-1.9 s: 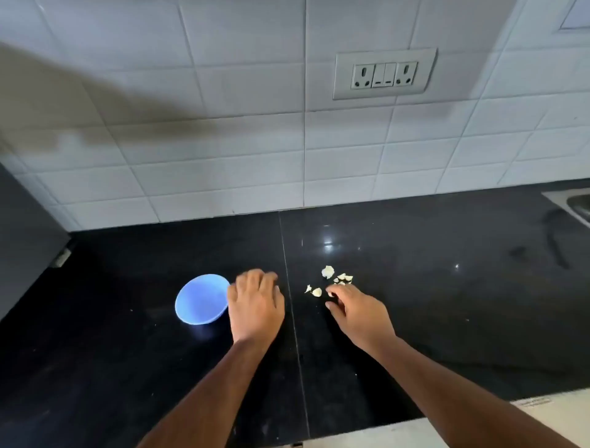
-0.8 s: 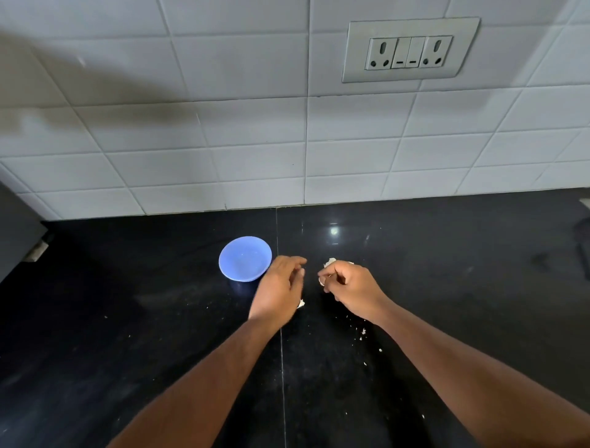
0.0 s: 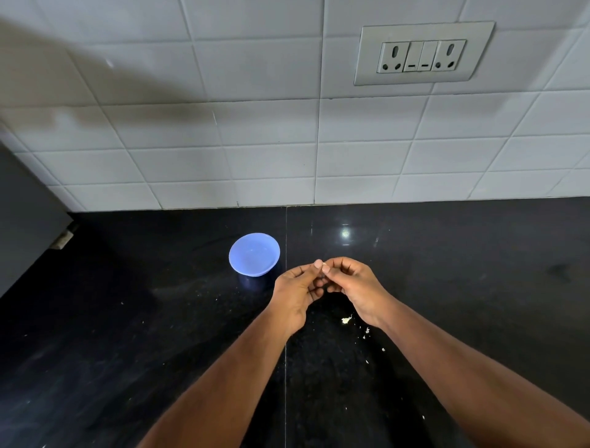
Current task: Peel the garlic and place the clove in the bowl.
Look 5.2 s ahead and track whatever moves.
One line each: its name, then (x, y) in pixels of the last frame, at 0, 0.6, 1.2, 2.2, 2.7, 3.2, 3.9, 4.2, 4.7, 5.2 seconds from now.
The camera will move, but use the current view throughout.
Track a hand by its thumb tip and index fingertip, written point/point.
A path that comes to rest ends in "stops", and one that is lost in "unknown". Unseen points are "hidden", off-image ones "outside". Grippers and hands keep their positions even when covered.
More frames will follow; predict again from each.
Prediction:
garlic clove: (322, 281) (317, 282) hidden (319, 265) (319, 270) (327, 261) hidden hidden hidden (321, 268)
left hand: (321, 264)/(326, 268) (310, 280)/(314, 277) (302, 276)/(307, 276) (318, 270)/(322, 273) (314, 271)/(319, 277) (305, 278)/(312, 279) (321, 262)/(325, 266) (319, 263)/(321, 269) (321, 267)/(324, 272) (315, 267)/(307, 278)
right hand: (323, 268)/(320, 270) (316, 271)/(314, 273) (319, 279)/(321, 281) (322, 268)/(318, 267) (321, 274)/(314, 269) (331, 266)/(326, 259) (328, 264)/(320, 264) (326, 269)/(318, 269) (326, 274)/(324, 276) (326, 272)/(322, 268)

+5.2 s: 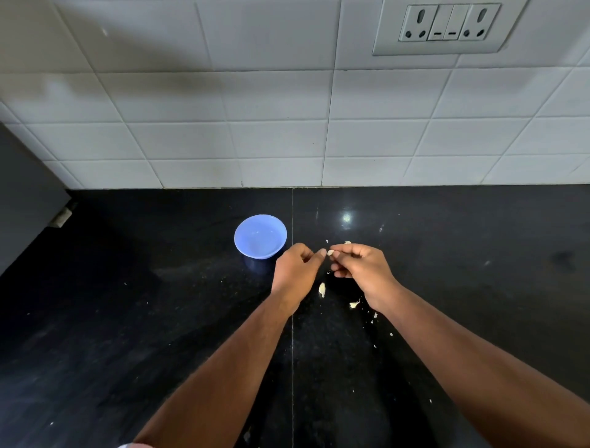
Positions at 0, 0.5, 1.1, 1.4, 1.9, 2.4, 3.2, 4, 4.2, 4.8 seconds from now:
left hand: (324, 250)/(315, 262) (322, 244)/(325, 246) (332, 246)/(335, 240) (335, 246)/(336, 243) (331, 248)/(331, 245) (326, 254)/(330, 254) (328, 264)/(326, 263) (319, 265)/(325, 265) (318, 264)/(324, 265) (310, 266)/(317, 263)
right hand: (335, 255)/(331, 252) (332, 251)/(326, 251) (340, 251)/(336, 248) (344, 250)/(337, 242) (337, 251)/(332, 247) (336, 258)/(333, 255) (338, 268)/(332, 263) (330, 268)/(324, 247) (332, 263)/(323, 258) (340, 258)/(334, 247)

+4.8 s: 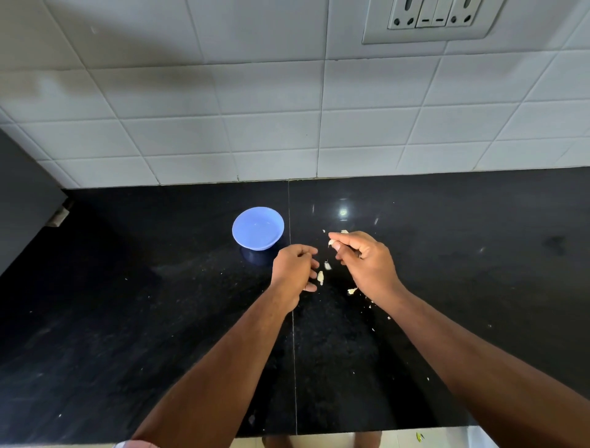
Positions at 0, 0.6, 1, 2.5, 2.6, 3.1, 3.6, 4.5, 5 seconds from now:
garlic clove: (331, 242) (334, 241) (336, 239) (338, 227) (336, 232) (336, 236) (335, 237) (332, 228) (326, 225)
left hand: (307, 255)/(315, 252) (331, 246)/(336, 243) (331, 243)/(334, 243) (322, 247)/(321, 250) (327, 243)/(317, 248) (333, 235)/(336, 240) (321, 242)/(328, 247) (330, 230)/(332, 240) (323, 230)/(329, 240)
right hand: (337, 245)/(330, 234) (344, 244)/(333, 232) (338, 242)/(336, 235) (339, 233)/(340, 226) (337, 237)/(338, 231) (341, 241)/(339, 232) (339, 243)/(335, 234) (340, 230)/(333, 226) (334, 232)/(325, 224)

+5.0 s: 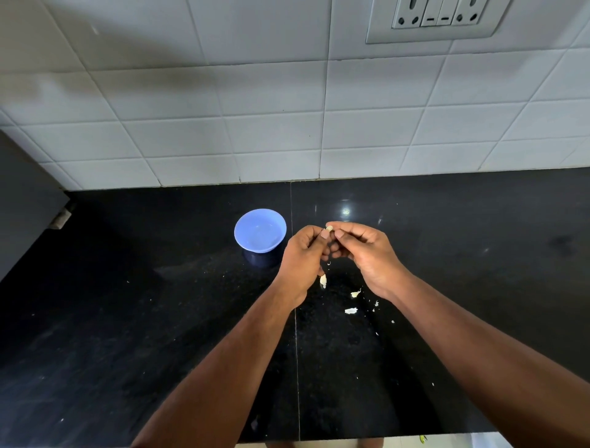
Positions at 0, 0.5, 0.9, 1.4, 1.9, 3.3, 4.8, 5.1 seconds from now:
garlic clove: (329, 228) (334, 231) (336, 235) (338, 232) (353, 227) hidden (327, 243) (322, 237)
left hand: (326, 233)/(332, 243) (332, 236)/(339, 247) (334, 238)/(335, 233) (336, 238)/(337, 239) (334, 253)/(328, 259) (328, 241)/(334, 242) (320, 238)/(326, 238) (315, 233)/(318, 229)
right hand: (337, 235)/(328, 226) (339, 235)/(332, 229) (341, 241)/(336, 237) (342, 236)/(336, 235) (353, 227)/(347, 224) (338, 241)/(337, 250) (332, 247)/(330, 256) (338, 245)/(336, 240)

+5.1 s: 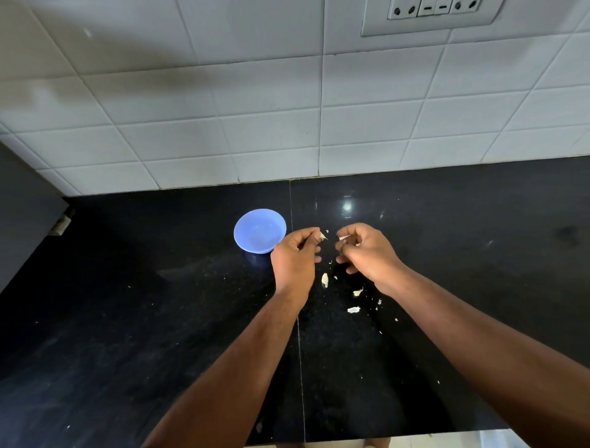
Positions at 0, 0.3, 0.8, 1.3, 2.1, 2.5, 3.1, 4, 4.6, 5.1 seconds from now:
garlic clove: (322, 236) (325, 233) (329, 240) (325, 238) (320, 236) (323, 235) (328, 234) (332, 231) (333, 228) (340, 224)
left hand: (315, 232)/(318, 228) (320, 230)/(322, 228) (324, 237)/(327, 236) (328, 243)/(331, 253) (314, 237)/(322, 232) (316, 234)/(323, 228) (327, 238)/(328, 229) (330, 233)/(330, 234) (329, 230)/(331, 234) (315, 232)/(323, 236)
right hand: (338, 244)/(337, 239) (330, 232)/(326, 235) (335, 238)/(332, 244) (335, 246)/(339, 256) (345, 239)/(333, 239) (327, 236)/(321, 238) (333, 240)/(325, 232) (336, 234)/(329, 225) (338, 233)/(331, 220) (335, 231)/(336, 218)

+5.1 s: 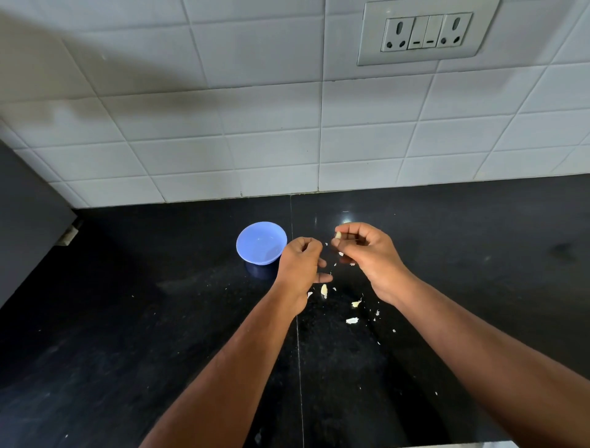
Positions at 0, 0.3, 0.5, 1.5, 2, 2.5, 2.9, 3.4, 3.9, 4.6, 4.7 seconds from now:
garlic clove: (338, 236) (346, 232) (344, 231) (335, 229) (333, 232) (333, 233) (334, 234) (336, 231) (333, 234) (326, 238) (325, 236)
left hand: (315, 244)/(322, 247) (325, 247)/(325, 252) (335, 244)/(340, 228) (329, 235)/(334, 234) (327, 235)/(334, 240) (332, 236)/(332, 229) (323, 239)/(326, 240) (337, 239)/(328, 236) (324, 235)/(331, 237) (316, 237)/(327, 241) (317, 237)/(327, 240)
right hand: (334, 242)/(335, 230) (337, 237)/(344, 236) (334, 238)/(340, 242) (339, 231)/(329, 235) (336, 233)/(328, 239) (337, 233)/(334, 235) (339, 234)/(334, 236) (341, 233)/(335, 234) (338, 239)/(333, 235) (331, 242)/(326, 236) (330, 241)/(325, 237)

